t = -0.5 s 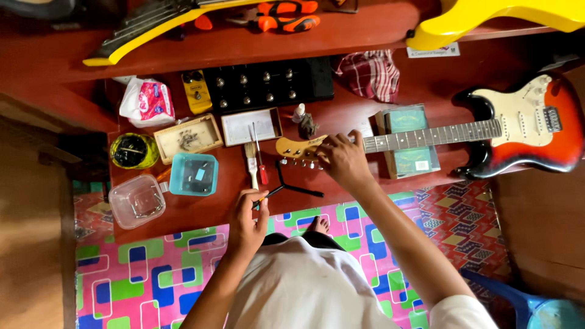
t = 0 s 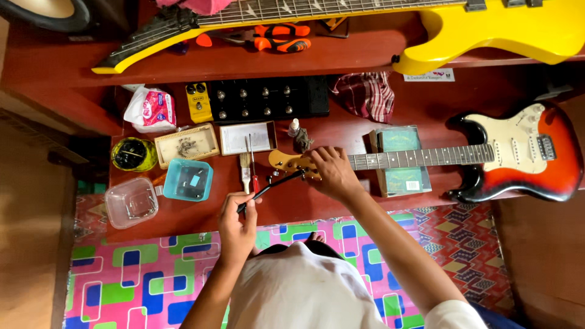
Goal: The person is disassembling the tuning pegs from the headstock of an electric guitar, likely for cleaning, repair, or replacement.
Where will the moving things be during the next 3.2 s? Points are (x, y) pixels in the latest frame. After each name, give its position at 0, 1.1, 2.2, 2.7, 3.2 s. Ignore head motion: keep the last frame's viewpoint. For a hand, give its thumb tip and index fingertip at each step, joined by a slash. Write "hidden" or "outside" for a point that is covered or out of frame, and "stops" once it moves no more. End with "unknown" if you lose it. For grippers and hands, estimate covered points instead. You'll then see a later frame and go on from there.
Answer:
black Y-shaped socket wrench: (277, 185) (306, 192) (293, 188) (323, 177) (320, 172)
red sunburst electric guitar: (466, 154) (478, 156) (474, 157) (478, 160) (471, 154)
left hand: (250, 200)/(256, 198) (284, 213)/(286, 209) (265, 204)/(270, 201) (294, 182)/(294, 179) (276, 181)/(265, 166)
right hand: (309, 182)/(309, 158) (350, 184)/(338, 167) (309, 188)/(317, 185) (325, 196)/(324, 174) (326, 185)/(334, 184)

